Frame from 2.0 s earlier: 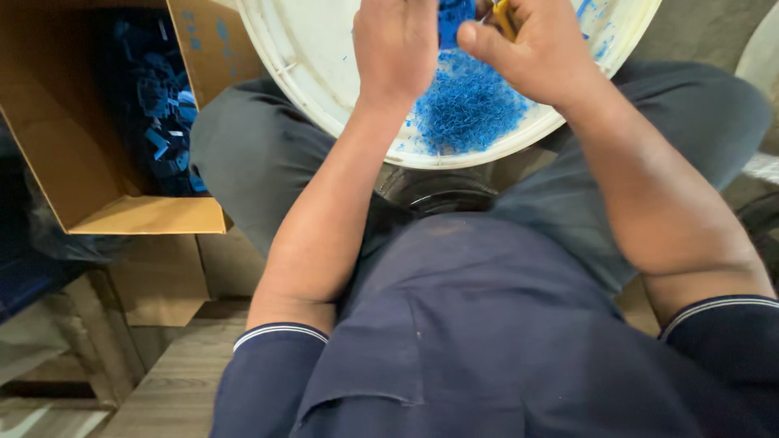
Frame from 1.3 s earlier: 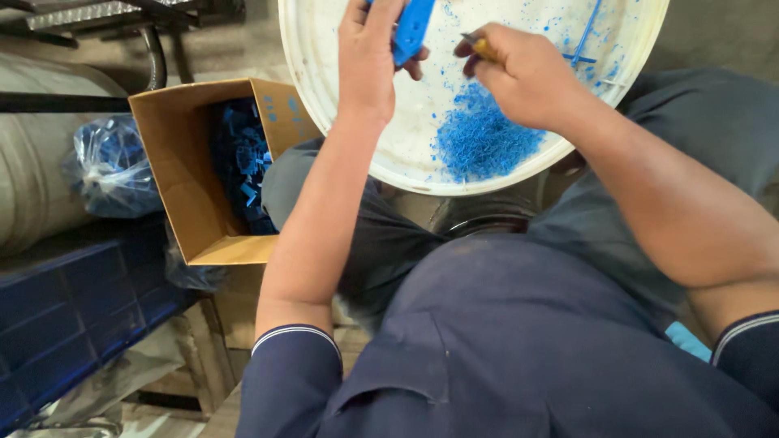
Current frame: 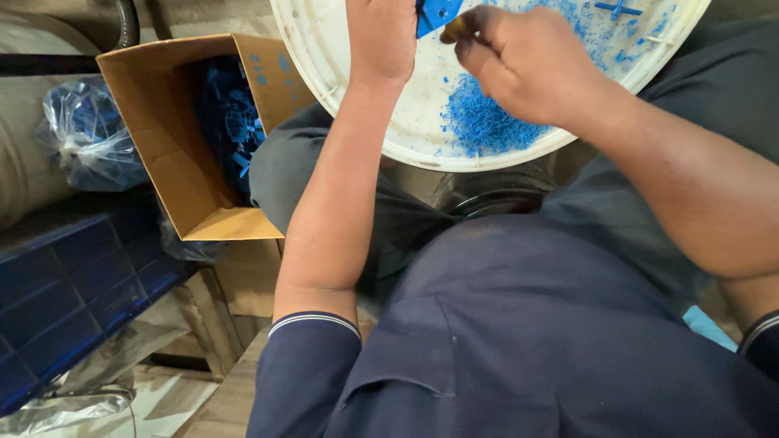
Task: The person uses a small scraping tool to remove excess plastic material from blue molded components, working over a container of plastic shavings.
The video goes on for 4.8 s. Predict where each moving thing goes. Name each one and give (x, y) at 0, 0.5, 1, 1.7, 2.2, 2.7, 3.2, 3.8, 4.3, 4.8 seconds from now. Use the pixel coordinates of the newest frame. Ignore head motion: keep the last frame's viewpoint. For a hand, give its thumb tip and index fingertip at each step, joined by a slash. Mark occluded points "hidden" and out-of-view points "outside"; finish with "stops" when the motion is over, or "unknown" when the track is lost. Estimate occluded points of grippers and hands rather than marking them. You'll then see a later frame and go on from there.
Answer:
blue molded plastic part: hidden (427, 10) outside outside outside outside outside outside outside (479, 22)
yellow utility knife: (454, 28) (437, 49) (476, 33) outside (475, 29) (484, 8) (471, 17) (506, 13) (480, 29) outside
right hand: (461, 50)/(451, 38) (453, 59)/(447, 39) (468, 52)/(481, 45) (500, 17)/(477, 12) (483, 45)/(465, 46) (487, 32)/(478, 11) (480, 41)/(477, 16) (501, 33)/(519, 31) (487, 48)/(498, 37) (509, 8)/(513, 18)

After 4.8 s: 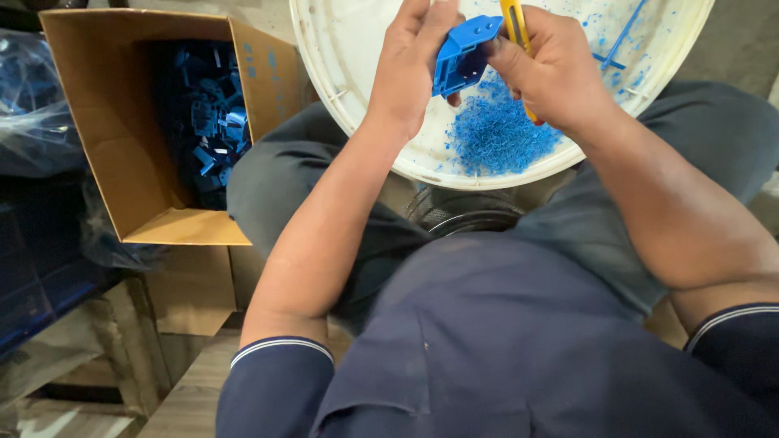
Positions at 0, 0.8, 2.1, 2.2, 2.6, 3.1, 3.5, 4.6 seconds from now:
blue molded plastic part: (464, 54) (461, 26) (459, 36) (459, 35) (456, 33) (458, 33) (453, 27) (458, 34)
yellow utility knife: (515, 24) (501, 48) (478, 57) (479, 49) (480, 50) (482, 34) (495, 46) (488, 39)
left hand: (446, 5)/(459, 9) (495, 83)/(474, 5) (496, 81)/(475, 19) (499, 76)/(474, 22) (503, 71)/(473, 15) (514, 58)/(474, 2) (499, 77)/(475, 13) (497, 68)/(475, 23)
right hand: (492, 45)/(493, 55) (524, 54)/(506, 45) (501, 67)/(497, 52) (505, 64)/(495, 47) (506, 64)/(495, 47) (505, 51)/(495, 38) (509, 56)/(505, 45) (505, 52)/(502, 37)

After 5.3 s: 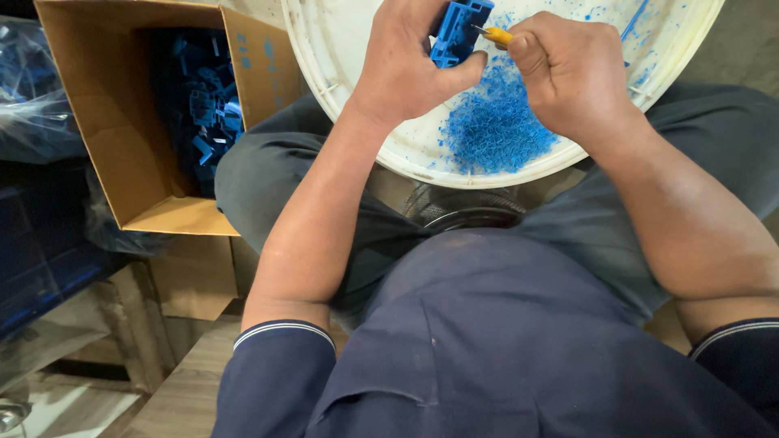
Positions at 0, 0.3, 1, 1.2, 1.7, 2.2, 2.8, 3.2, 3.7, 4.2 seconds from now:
left hand: (481, 56)/(470, 7) (481, 59)/(468, 14) (484, 59)/(471, 8) (481, 59)/(472, 7) (483, 62)/(483, 1) (482, 65)/(484, 6) (496, 55)/(476, 4) (514, 48)/outside (518, 51)/outside (511, 56)/(479, 6)
right hand: (516, 37)/(517, 49) (511, 40)/(515, 50) (515, 33)/(518, 45) (514, 42)/(516, 50) (511, 43)/(513, 52) (507, 44)/(515, 54) (506, 44)/(507, 12) (515, 22)/(510, 42) (515, 29)/(514, 40) (506, 50)/(503, 52)

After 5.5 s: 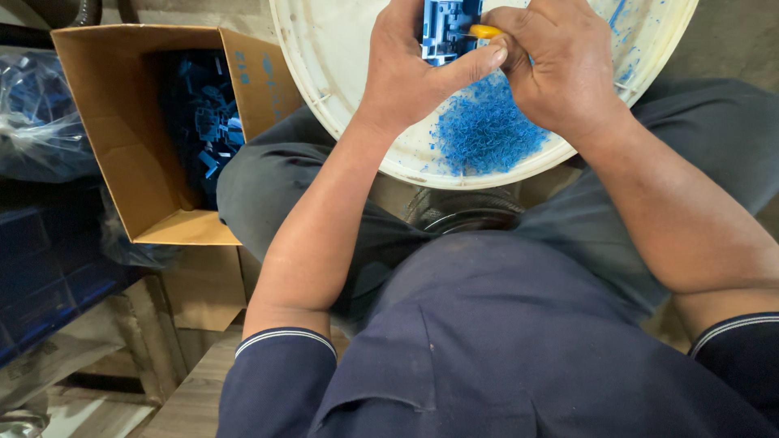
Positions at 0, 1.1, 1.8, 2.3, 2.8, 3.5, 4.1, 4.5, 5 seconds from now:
blue molded plastic part: (449, 28) (450, 31) (450, 32) (454, 35) (455, 38) stops
yellow utility knife: (484, 32) (485, 34) (482, 37) (473, 49) (489, 51) (486, 51) (479, 47) (477, 57) (480, 56)
left hand: (498, 55)/(468, 18) (498, 56)/(469, 22) (498, 58)/(468, 27) (481, 74)/(469, 20) (477, 83)/(468, 28) (491, 71)/(472, 20) (483, 83)/(466, 15) (481, 89)/(467, 16) (482, 96)/(471, 26)
right hand: (509, 46)/(497, 27) (507, 52)/(499, 29) (504, 50)/(492, 41) (487, 52)/(493, 58) (499, 69)/(502, 46) (500, 65)/(499, 46) (487, 51)/(504, 61) (489, 65)/(491, 63) (489, 61)/(495, 57)

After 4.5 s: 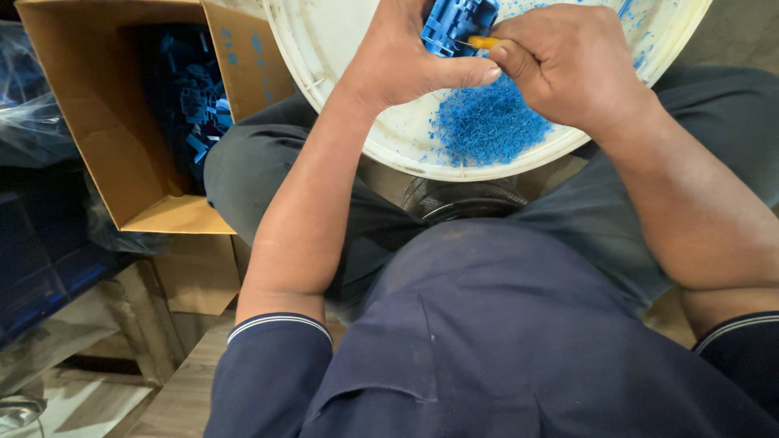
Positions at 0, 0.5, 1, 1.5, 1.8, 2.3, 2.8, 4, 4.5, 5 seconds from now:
blue molded plastic part: (458, 23) (459, 27) (430, 21) (479, 6) (498, 5) (505, 4) (497, 1) outside outside outside
yellow utility knife: (483, 43) (487, 42) (576, 9) outside outside outside (542, 0) outside outside (532, 10)
left hand: (486, 77)/outside (487, 84)/(478, 8) (414, 30)/(418, 7) (497, 41)/outside (515, 35)/outside (509, 37)/outside (502, 48)/outside (455, 31)/outside (454, 27)/outside (468, 46)/outside
right hand: (496, 52)/(498, 50) (497, 48)/(503, 43) (537, 2)/(552, 30) outside/(522, 28) outside/(524, 13) outside/(521, 3) outside (528, 0)/(524, 3) outside (508, 21)/(518, 10)

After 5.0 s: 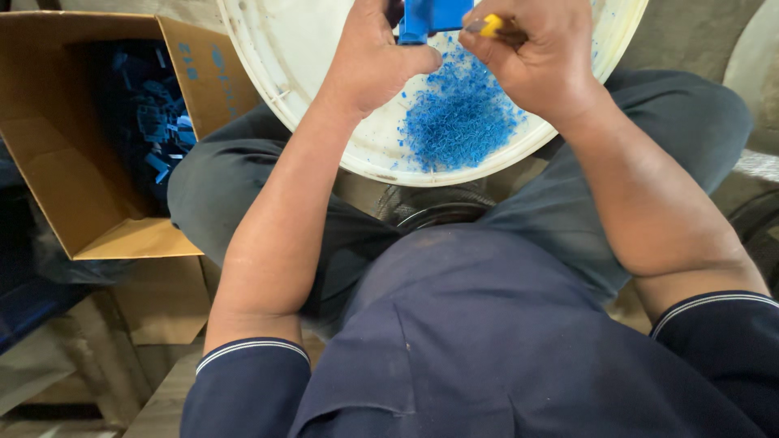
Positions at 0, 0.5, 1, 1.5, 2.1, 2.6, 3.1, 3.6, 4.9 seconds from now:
blue molded plastic part: (431, 15) (417, 3) (415, 30) (429, 45) (427, 41) (428, 42) (424, 37) (425, 43) (427, 43)
yellow utility knife: (491, 24) outside (498, 12) (491, 27) (490, 19) (485, 23) (482, 35) (509, 30) (506, 52)
left hand: (433, 58)/outside (422, 30)/outside outside/(439, 16) outside/(455, 12) outside/(428, 56) (416, 3)/(423, 53) outside/(415, 60) outside/(446, 30) (420, 27)/(443, 1)
right hand: (468, 35)/(477, 25) outside/(492, 14) (457, 52)/(482, 13) (453, 55)/(483, 33) (447, 67)/(485, 25) (453, 63)/(466, 28) (448, 67)/(475, 35) (456, 45)/(477, 10) (463, 37)/(475, 35)

